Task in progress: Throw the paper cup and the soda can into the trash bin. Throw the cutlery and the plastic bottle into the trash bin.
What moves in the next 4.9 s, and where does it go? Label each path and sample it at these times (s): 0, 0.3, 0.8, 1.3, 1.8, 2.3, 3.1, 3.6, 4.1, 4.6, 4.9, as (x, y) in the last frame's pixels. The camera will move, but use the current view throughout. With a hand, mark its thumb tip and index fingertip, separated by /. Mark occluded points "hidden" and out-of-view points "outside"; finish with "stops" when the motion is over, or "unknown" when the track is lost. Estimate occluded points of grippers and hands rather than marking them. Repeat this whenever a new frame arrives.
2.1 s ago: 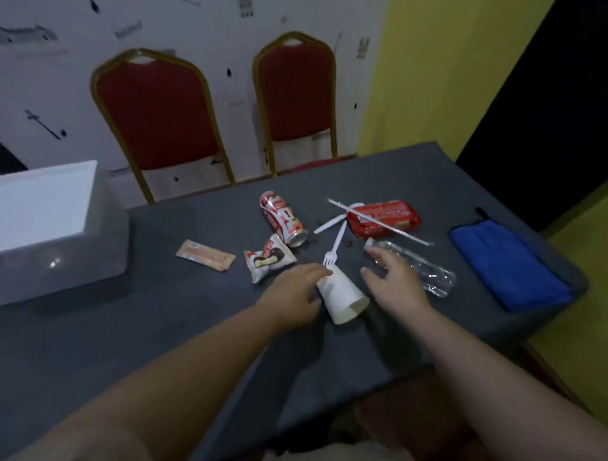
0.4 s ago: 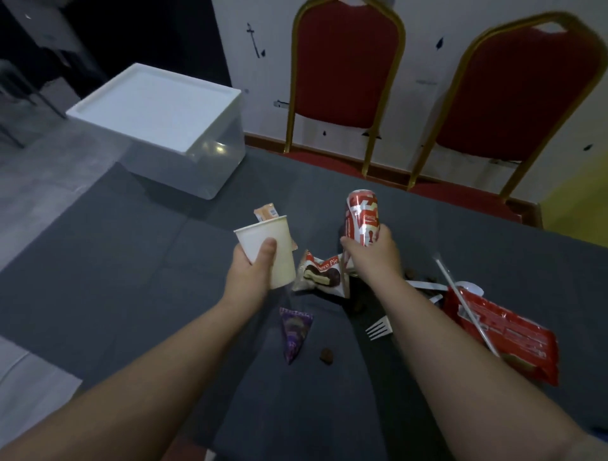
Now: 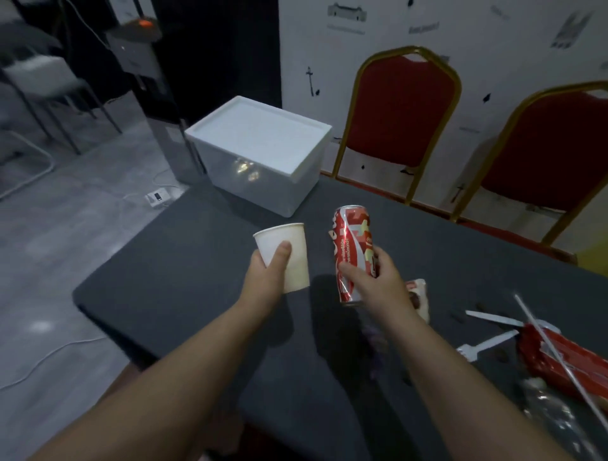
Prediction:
white paper cup: (284, 257) (161, 253) (103, 226) (78, 208) (129, 225) hidden hidden hidden hidden hidden hidden
red soda can: (352, 254) (212, 247) (134, 210) (104, 198) (138, 219) (129, 227) hidden hidden hidden hidden hidden
left hand: (286, 238)/(280, 245) (160, 235)/(165, 241) (99, 210)/(107, 220) (81, 189)/(92, 211) (131, 213)/(127, 227) (127, 204)/(132, 208) (205, 205)/(222, 192) (336, 274)/(345, 254) (396, 302)/(406, 288) (468, 308)/(463, 283) (500, 335)/(496, 311)
right hand: (341, 259)/(364, 240) (207, 250)/(236, 235) (132, 216)/(165, 208) (103, 202)/(132, 205) (147, 222)/(175, 226) (146, 204)/(165, 204) (227, 229)/(247, 226) (368, 314)/(374, 302) (429, 353)/(449, 343) (495, 344)/(507, 332) (564, 349)/(566, 337)

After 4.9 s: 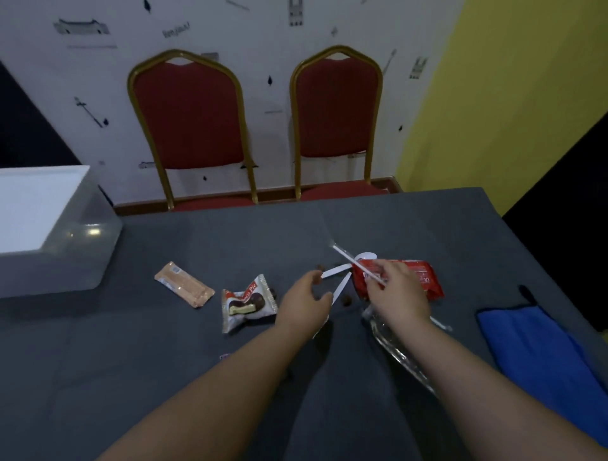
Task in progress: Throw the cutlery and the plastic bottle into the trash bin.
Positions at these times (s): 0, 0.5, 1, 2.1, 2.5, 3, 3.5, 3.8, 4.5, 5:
white plastic fork: (340, 288) (340, 288) (320, 303) (273, 267) (285, 260) (295, 260) (313, 266) (308, 265) (319, 268) (334, 279)
white plastic spoon: (346, 266) (346, 266) (346, 266) (318, 261) (305, 269) (300, 266) (320, 265) (318, 268) (322, 265) (336, 277)
wrapped white straw: (382, 281) (368, 276) (356, 269) (338, 307) (341, 318) (364, 321) (335, 299) (334, 298) (329, 292) (340, 302)
left hand: (329, 290)/(322, 269) (331, 299)/(331, 296) (322, 298)/(317, 287) (279, 273)/(286, 277) (292, 247)/(315, 269) (304, 255)/(317, 268) (329, 266)/(347, 269) (337, 266)/(347, 275) (339, 268)/(342, 274) (351, 283)/(352, 288)
right hand: (371, 273)/(371, 262) (362, 274)/(365, 273) (346, 262)/(346, 274) (311, 284)/(315, 286) (312, 293)/(309, 291) (348, 272)/(340, 290) (331, 260)/(324, 260) (326, 259)/(322, 263) (374, 251)/(374, 246) (387, 285)/(395, 252)

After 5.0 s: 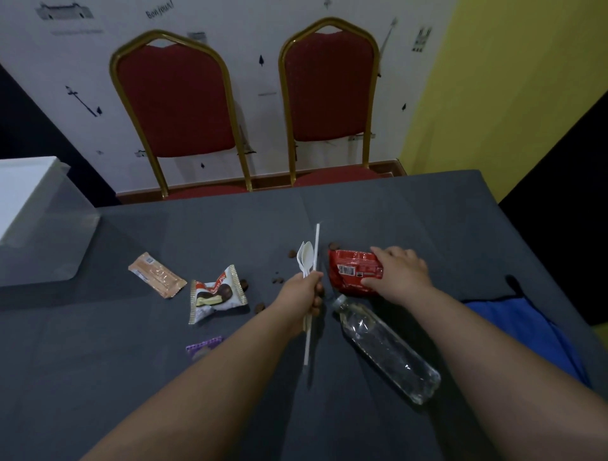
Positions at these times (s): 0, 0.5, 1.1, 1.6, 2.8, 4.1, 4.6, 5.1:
white plastic fork: (305, 270) (313, 280) (314, 297) (285, 295) outside outside (19, 403) hidden
white plastic spoon: (308, 267) (316, 278) (318, 294) (289, 293) outside outside (22, 405) hidden
wrapped white straw: (312, 293) (319, 306) (320, 324) (295, 326) outside outside (25, 408) hidden
clear plastic bottle: (388, 350) (378, 347) (385, 352) (314, 325) outside outside (16, 416) hidden
left hand: (320, 274)/(320, 280) (327, 288)/(329, 293) (328, 302)/(330, 313) (299, 292)/(316, 305) outside outside (21, 415)/(25, 413) outside/(3, 418)
right hand: (360, 276)/(373, 241) (340, 321)/(359, 290) (344, 318)/(365, 310) (316, 270)/(307, 288) outside outside (24, 411)/(26, 420) (10, 407)/(22, 405)

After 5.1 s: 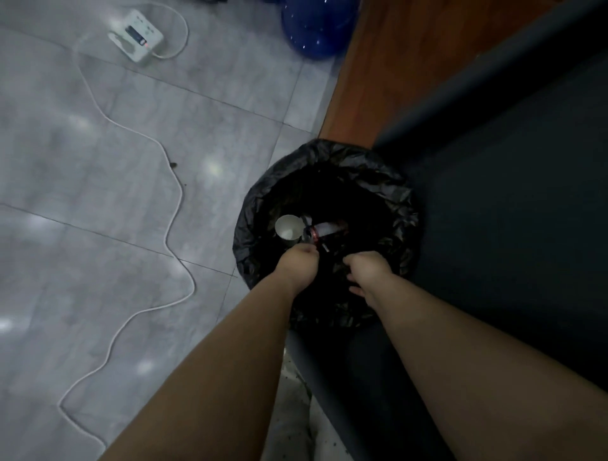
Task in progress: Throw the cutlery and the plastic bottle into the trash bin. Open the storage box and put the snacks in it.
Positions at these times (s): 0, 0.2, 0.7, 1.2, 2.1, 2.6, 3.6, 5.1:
left hand: (309, 257)/(310, 256) (324, 240)/(325, 239) unknown
right hand: (345, 258)/(344, 257) (369, 258)/(368, 256) unknown

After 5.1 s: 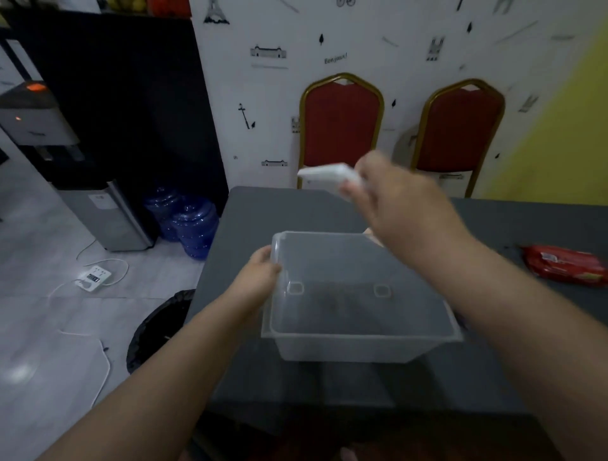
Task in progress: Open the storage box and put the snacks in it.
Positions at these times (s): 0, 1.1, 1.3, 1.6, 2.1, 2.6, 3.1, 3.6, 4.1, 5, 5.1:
clear plastic storage box: (359, 298) (341, 307) (339, 309) (338, 311) (329, 293) (329, 293) (329, 293) (329, 293) (329, 293) (354, 304) (357, 305)
white box lid: (337, 179) (328, 212) (324, 224) (318, 228) stops
red snack pack: (566, 265) (566, 265) (566, 265) (566, 265) (566, 265) (566, 265) (570, 264) (567, 265) (543, 217) (324, 287) (318, 304)
left hand: (278, 266)/(277, 246) (281, 236)/(291, 237) (284, 236)/(291, 238) (282, 235)/(287, 237) (296, 216)/(289, 215) (506, 238)/(500, 230) (562, 275)/(553, 245) (555, 272)/(559, 248) (545, 224)/(532, 217) (289, 241)/(289, 227) (283, 242)/(287, 228)
right hand: (336, 175)/(357, 178) (379, 222)/(374, 227) (378, 242)/(384, 249) (376, 249)/(378, 252) (422, 203)/(414, 203) (556, 261)/(553, 255) (598, 286)/(607, 265) (580, 278)/(593, 257) (562, 205)/(581, 196) (322, 286)/(326, 242) (314, 302)/(319, 266)

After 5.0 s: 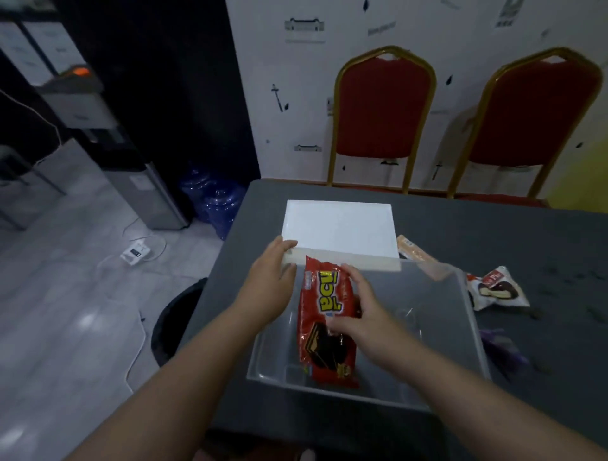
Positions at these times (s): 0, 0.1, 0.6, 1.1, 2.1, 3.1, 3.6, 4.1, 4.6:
clear plastic storage box: (371, 328) (373, 329) (373, 328) (364, 326) (343, 344) stops
red snack pack: (328, 321) (319, 334) (298, 341) (302, 342) (374, 352) stops
orange wafer packet: (422, 257) (422, 257) (422, 257) (422, 257) (422, 257) (425, 271) (454, 274) (501, 287) (496, 215)
white Choco Pie packet: (497, 289) (497, 289) (497, 289) (497, 289) (491, 289) (484, 285) (530, 294) (560, 315) (579, 280)
left hand: (293, 261)/(296, 242) (286, 260)/(293, 243) (281, 260)/(291, 241) (282, 260)/(289, 240) (450, 252)/(453, 243) (418, 266)/(434, 253) (462, 273)/(457, 264) (514, 280)/(501, 277) (496, 221)/(506, 217)
right hand: (323, 322)/(335, 266) (316, 334)/(328, 289) (293, 342)/(310, 302) (302, 324)/(318, 289) (494, 309)/(498, 283) (496, 291)/(488, 276) (543, 279)/(528, 286) (576, 299)/(554, 305) (589, 268)/(570, 268)

